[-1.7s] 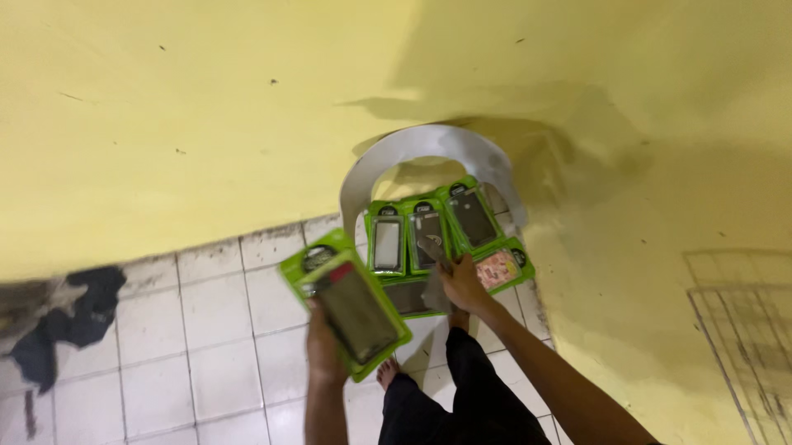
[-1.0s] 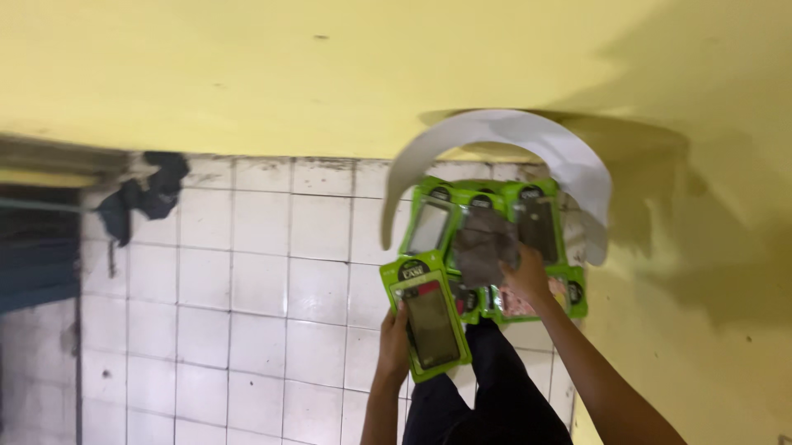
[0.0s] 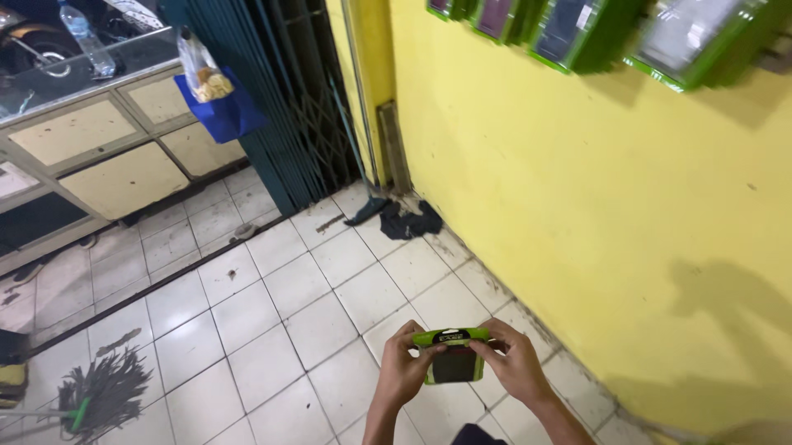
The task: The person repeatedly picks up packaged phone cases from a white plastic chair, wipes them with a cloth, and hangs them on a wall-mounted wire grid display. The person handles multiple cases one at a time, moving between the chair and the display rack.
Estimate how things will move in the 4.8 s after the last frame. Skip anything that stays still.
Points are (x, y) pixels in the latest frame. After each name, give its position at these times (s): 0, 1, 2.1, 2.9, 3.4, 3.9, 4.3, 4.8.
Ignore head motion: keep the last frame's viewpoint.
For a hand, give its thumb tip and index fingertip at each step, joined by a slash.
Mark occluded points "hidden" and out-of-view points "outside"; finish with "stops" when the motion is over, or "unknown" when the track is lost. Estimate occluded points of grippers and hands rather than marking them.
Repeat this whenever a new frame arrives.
packaged gray phone case with red stripe: (453, 357) (383, 136) outside outside outside hidden hidden hidden
left hand: (443, 347)/(440, 343) (362, 120)/(365, 119) outside outside (565, 96)/(580, 99) (578, 346)/(577, 361) outside outside
right hand: (472, 343)/(470, 340) (393, 105)/(393, 106) outside outside (618, 162)/(624, 158) outside outside outside

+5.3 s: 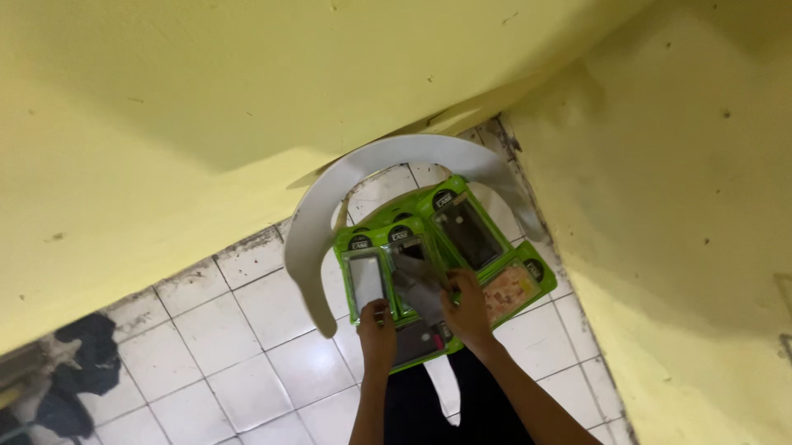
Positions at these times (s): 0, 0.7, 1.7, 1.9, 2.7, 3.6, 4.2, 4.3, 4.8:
dark gray wiping cloth: (418, 284) (582, 336) outside outside outside outside (451, 305) (465, 269) (422, 291)
packaged black phone case: (467, 230) (459, 218) (426, 412) outside outside outside (439, 365) (418, 344) (407, 387)
left hand: (386, 311)/(386, 301) (496, 230)/(439, 222) outside/(431, 419) outside outside outside (388, 387)/(411, 349) (368, 368)/(380, 339) (359, 398)/(365, 375)
right hand: (445, 293)/(451, 284) (623, 344)/(601, 330) outside outside outside outside (461, 337)/(467, 293) (467, 292)/(471, 269) (433, 292)/(439, 275)

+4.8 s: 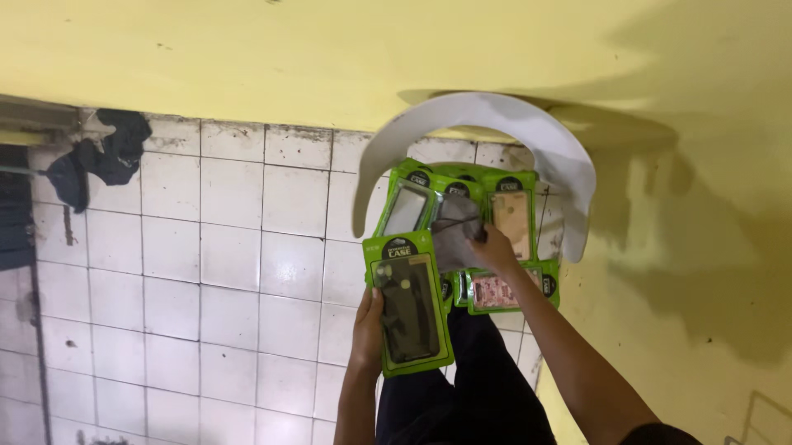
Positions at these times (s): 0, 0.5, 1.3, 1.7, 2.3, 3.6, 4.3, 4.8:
dark gray wiping cloth: (455, 232) (503, 235) stops
packaged black phone case: (408, 304) (332, 342) outside outside hidden hidden hidden hidden
left hand: (374, 290)/(382, 275) (290, 341)/(302, 314) outside outside unknown
right hand: (464, 238)/(474, 227) (342, 318)/(355, 316) outside outside unknown

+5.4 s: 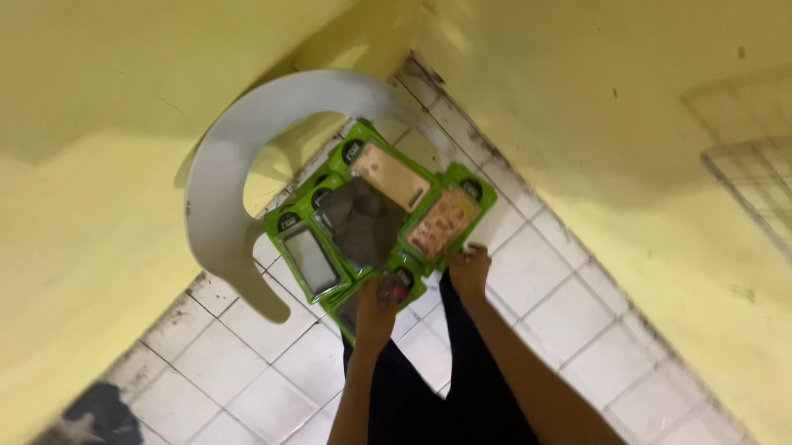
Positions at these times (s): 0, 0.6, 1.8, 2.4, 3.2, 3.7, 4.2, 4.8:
dark gray wiping cloth: (360, 221) (360, 221) (356, 222) outside outside outside outside outside
packaged pink patterned phone case: (444, 221) (436, 233) (379, 361) (305, 340) (188, 409) (251, 427) (243, 443) outside
left hand: (395, 299)/(389, 284) (429, 268)/(406, 251) (324, 382)/(345, 363) outside/(292, 417) outside outside outside outside
right hand: (445, 263)/(478, 255) (437, 224)/(461, 195) (375, 208)/(380, 199) outside outside outside outside outside

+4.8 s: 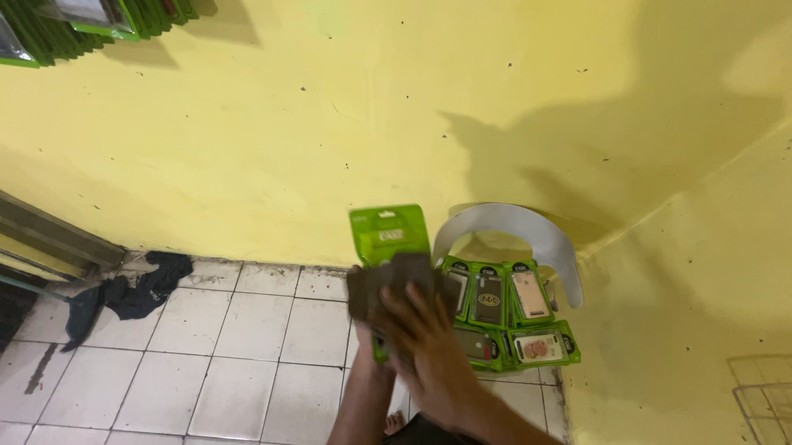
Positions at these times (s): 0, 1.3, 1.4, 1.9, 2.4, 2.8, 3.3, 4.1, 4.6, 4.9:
dark gray wiping cloth: (398, 297) (474, 273) (457, 289) (494, 352) (468, 329) (487, 314) stops
packaged pink patterned phone case: (394, 266) (461, 324) (484, 352) (475, 285) (493, 313) (472, 332) (362, 392) (104, 376) outside outside
left hand: (361, 266)/(392, 242) (467, 309)/(470, 293) (469, 304)/(484, 294) (452, 281)/(474, 275) (466, 296)/(480, 296) (442, 318)/(463, 316) (323, 391)/(349, 370) (70, 415)/(78, 397) outside outside
right hand: (388, 352)/(377, 316) (488, 322)/(481, 281) (483, 321)/(476, 275) (545, 364)/(524, 333) (494, 310)/(489, 309) (501, 310)/(502, 305) (362, 348)/(355, 356) (122, 344)/(118, 342) outside outside

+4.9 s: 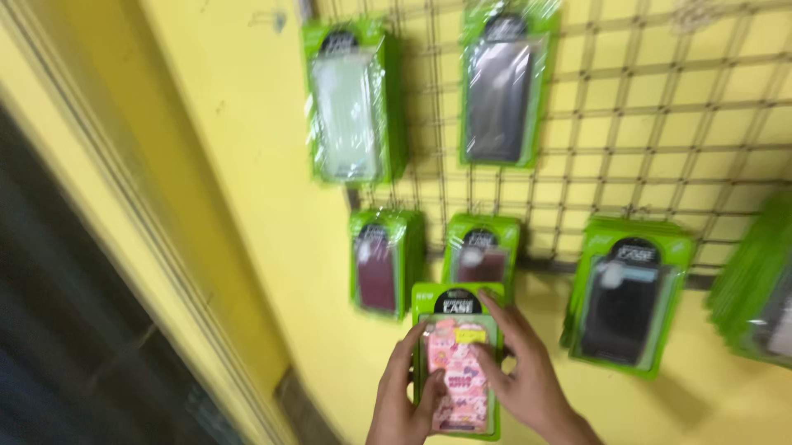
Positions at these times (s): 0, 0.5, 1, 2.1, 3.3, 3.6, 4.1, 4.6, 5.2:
packaged pink patterned phone case: (457, 363) (514, 91) (521, 66) hidden hidden hidden hidden hidden hidden
left hand: (444, 369)/(424, 311) (504, 91)/(488, 12) (508, 67)/(496, 13) outside outside outside outside outside outside
right hand: (474, 345)/(485, 291) (535, 63)/outside (533, 43)/outside outside outside outside outside outside outside

